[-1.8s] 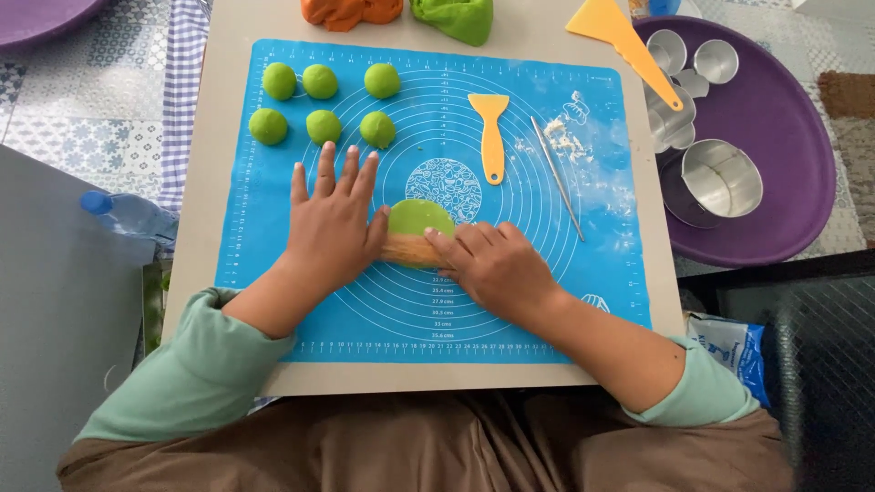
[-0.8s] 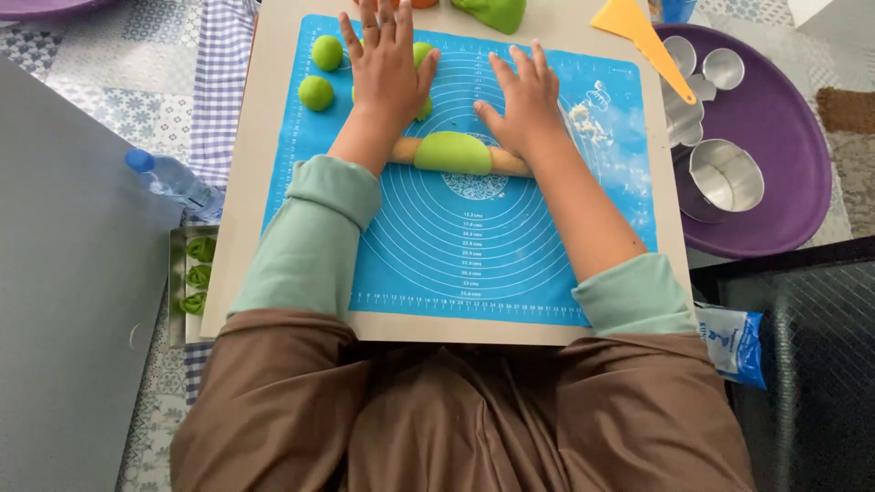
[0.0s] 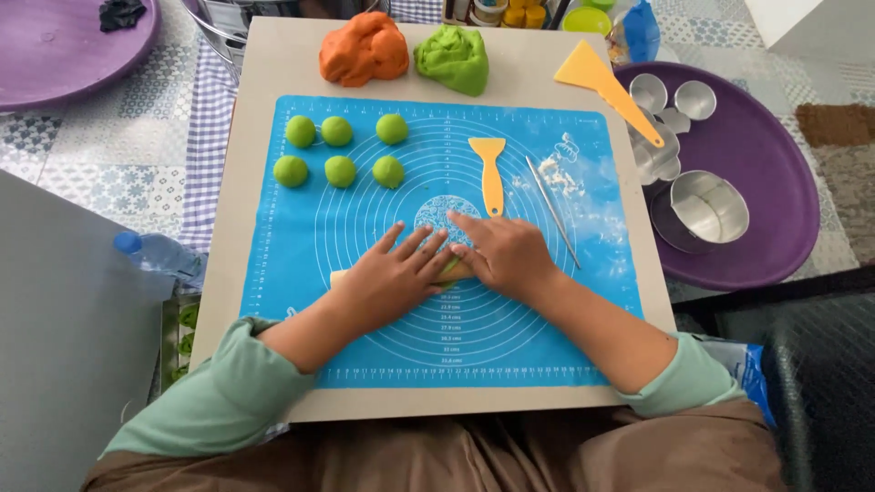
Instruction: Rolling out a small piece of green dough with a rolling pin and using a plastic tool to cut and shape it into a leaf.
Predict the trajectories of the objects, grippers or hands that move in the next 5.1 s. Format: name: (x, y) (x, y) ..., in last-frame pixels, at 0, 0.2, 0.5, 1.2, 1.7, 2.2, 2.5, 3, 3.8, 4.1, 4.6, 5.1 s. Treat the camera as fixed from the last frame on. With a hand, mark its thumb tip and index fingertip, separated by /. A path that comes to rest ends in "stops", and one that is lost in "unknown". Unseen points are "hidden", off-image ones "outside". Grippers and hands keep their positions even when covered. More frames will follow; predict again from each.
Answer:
wooden rolling pin: (417, 275) (422, 270) (425, 257) (416, 296) (502, 136) (515, 159) stops
flat green dough disc: (443, 271) (447, 264) (445, 256) (412, 259) (436, 284) (429, 300) (433, 289) (432, 294) (430, 291) (430, 298) (422, 291) (418, 284)
small yellow plastic scraper: (489, 172) (489, 172) (489, 172) (489, 172) (489, 172) (489, 172) (489, 172) (489, 172) (477, 190) (469, 198) (457, 202) (447, 211)
left hand: (442, 286)/(455, 247) (441, 285)/(449, 247) (445, 284)/(440, 246) (401, 226)/(412, 245) (430, 276)/(433, 248) (422, 284)/(433, 260) (421, 274)/(431, 243) (425, 271)/(438, 248) (453, 315)/(454, 261) (436, 283)/(441, 248) (421, 264)/(425, 253) (419, 262)/(426, 241)
right hand: (457, 247)/(449, 212) (457, 245)/(453, 220) (455, 272)/(448, 227) (466, 254)/(449, 241) (493, 198)/(527, 151) (525, 204)/(522, 164) (507, 200)/(492, 179) (480, 217)/(488, 199) (486, 210)/(499, 191) (489, 210)/(499, 200) (477, 211)/(482, 202) (471, 216)/(470, 206)

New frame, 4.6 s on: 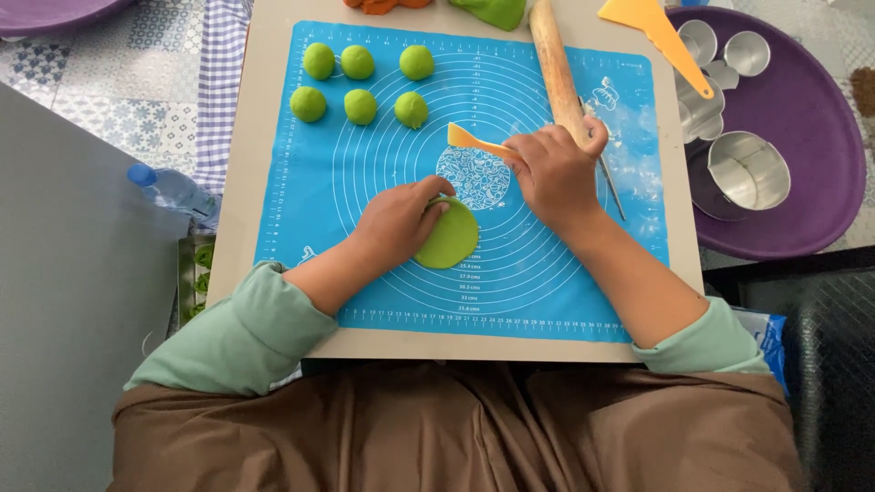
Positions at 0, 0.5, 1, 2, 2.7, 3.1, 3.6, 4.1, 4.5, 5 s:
flat green dough disc: (444, 234) (441, 224) (442, 225) (443, 221) (446, 217) (438, 210) (438, 209) (437, 209) (438, 217) (434, 230)
small yellow plastic scraper: (483, 145) (474, 152) (523, 167) (525, 169) (531, 169) (534, 173) stops
left hand: (444, 207)/(449, 195) (442, 205)/(451, 182) (444, 208)/(446, 189) (441, 194)/(453, 185) (473, 256)/(479, 206) (472, 247)/(472, 193) (468, 236)/(475, 196) (465, 242)/(474, 199) (445, 212)/(454, 182) (442, 208)/(441, 198)
right hand: (505, 153)/(511, 145) (501, 157)/(501, 144) (524, 163)/(553, 129) (491, 167)/(488, 159) (496, 165)/(493, 159) (498, 165)/(495, 162) stops

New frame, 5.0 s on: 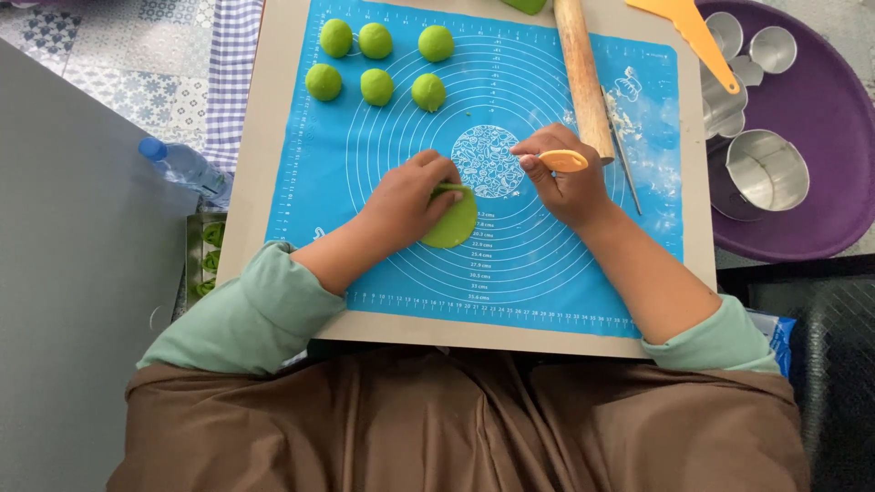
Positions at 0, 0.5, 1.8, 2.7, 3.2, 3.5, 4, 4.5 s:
flat green dough disc: (446, 216) (455, 208) (461, 209) (461, 209) (461, 209) (466, 207) (464, 213) (466, 221)
small yellow plastic scraper: (559, 161) (550, 149) (502, 192) (513, 187) (531, 187) (533, 182) (546, 185) (550, 189)
left hand: (456, 194)/(456, 184) (454, 179)/(466, 158) (430, 234)/(446, 161) (469, 253)/(476, 184) (473, 244)/(479, 182) (474, 245)/(479, 185) (475, 196)/(475, 185) (486, 196)/(486, 190)
right hand: (524, 150)/(515, 148) (522, 155)/(517, 146) (481, 207)/(484, 205) (496, 195)/(490, 188) (504, 188)/(496, 182) (509, 184)/(502, 182) (515, 184)/(506, 182) (527, 189)/(513, 183)

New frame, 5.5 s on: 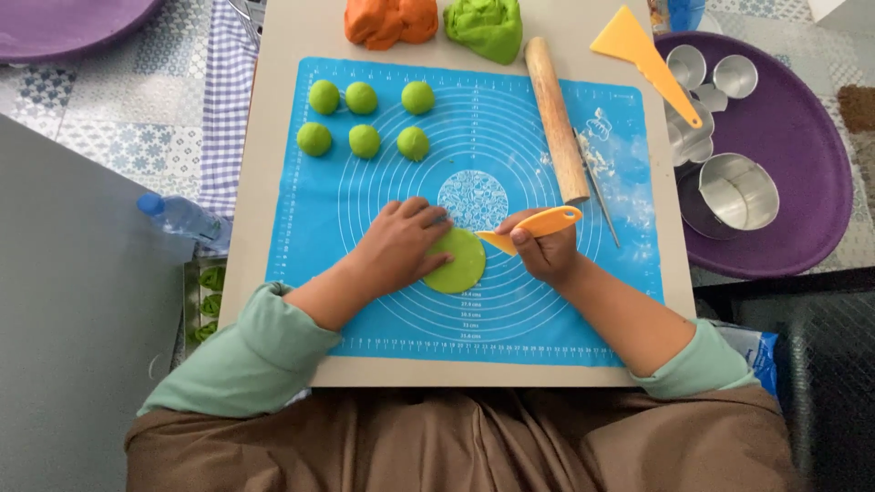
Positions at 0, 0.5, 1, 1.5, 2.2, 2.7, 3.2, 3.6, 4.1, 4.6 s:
small yellow plastic scraper: (530, 228) (534, 222) (532, 225) (534, 222) (533, 222) (528, 226) (501, 250) (492, 257) (504, 268) (537, 222)
left hand: (450, 255)/(449, 226) (447, 225)/(454, 216) (446, 242)/(452, 227) (459, 285)/(466, 218) (458, 284)/(467, 216) (449, 264)/(457, 203) (439, 277)/(451, 212) (439, 278)/(451, 213) (438, 276)/(450, 212) (447, 278)/(459, 213)
right hand: (517, 228)/(500, 231) (514, 225)/(501, 228) (513, 225)/(504, 227) (515, 224)/(504, 225) (514, 224)/(506, 226) (507, 229)/(502, 230) (480, 252)/(478, 254) (470, 256)/(469, 256) (481, 266)/(482, 266) (495, 225)/(495, 211)

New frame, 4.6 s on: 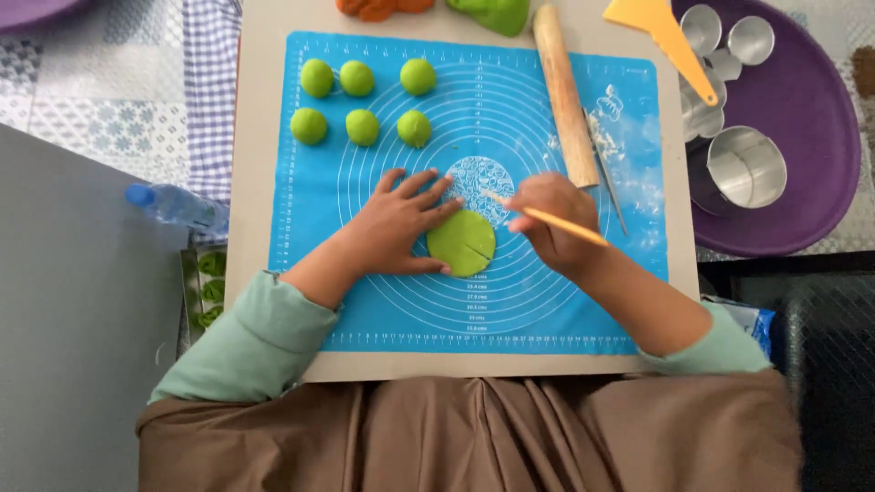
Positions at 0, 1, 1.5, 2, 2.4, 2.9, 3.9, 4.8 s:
small yellow plastic scraper: (547, 219) (508, 202) (499, 213) (497, 212) (496, 217) (510, 190) (520, 172) (486, 195)
left hand: (453, 271)/(463, 203) (447, 233)/(455, 194) (445, 230)/(454, 192) (447, 227)/(454, 194) (444, 230)/(452, 195) (446, 231)/(454, 196) (440, 225)/(448, 198) (428, 205)/(431, 199)
right hand: (504, 222)/(503, 206) (489, 209)/(510, 196) (483, 223)/(496, 205) (478, 219)/(496, 207) (473, 222)/(491, 212) (494, 198)/(511, 187) (499, 180)/(512, 139) (470, 207)/(468, 185)

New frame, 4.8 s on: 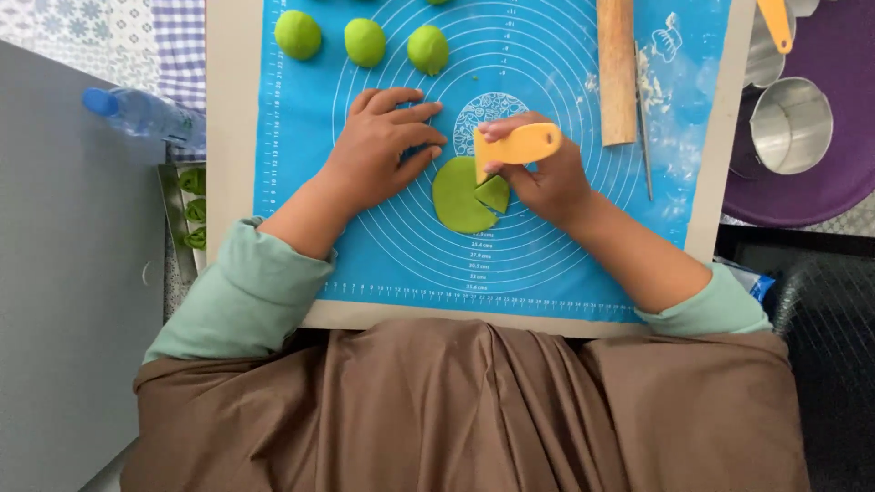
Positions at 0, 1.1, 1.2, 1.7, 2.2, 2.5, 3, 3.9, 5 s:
small yellow plastic scraper: (509, 148) (489, 162) (485, 157) (474, 112) (433, 170) (430, 157) (459, 175) (465, 169) (461, 164)
left hand: (438, 150)/(443, 142) (439, 148)/(439, 139) (439, 148)/(440, 140) (439, 150)/(444, 133) (460, 176)/(464, 153) (445, 171)/(445, 167) (450, 187)/(454, 175) (455, 191)/(455, 184) (454, 189)/(450, 182)
right hand: (487, 160)/(489, 134) (462, 175)/(473, 153) (460, 171)/(470, 150) (453, 135)/(458, 112) (440, 179)/(451, 176) (542, 97)/(535, 83) (505, 111)/(500, 100) (502, 111)/(498, 109) (484, 129)/(481, 121)

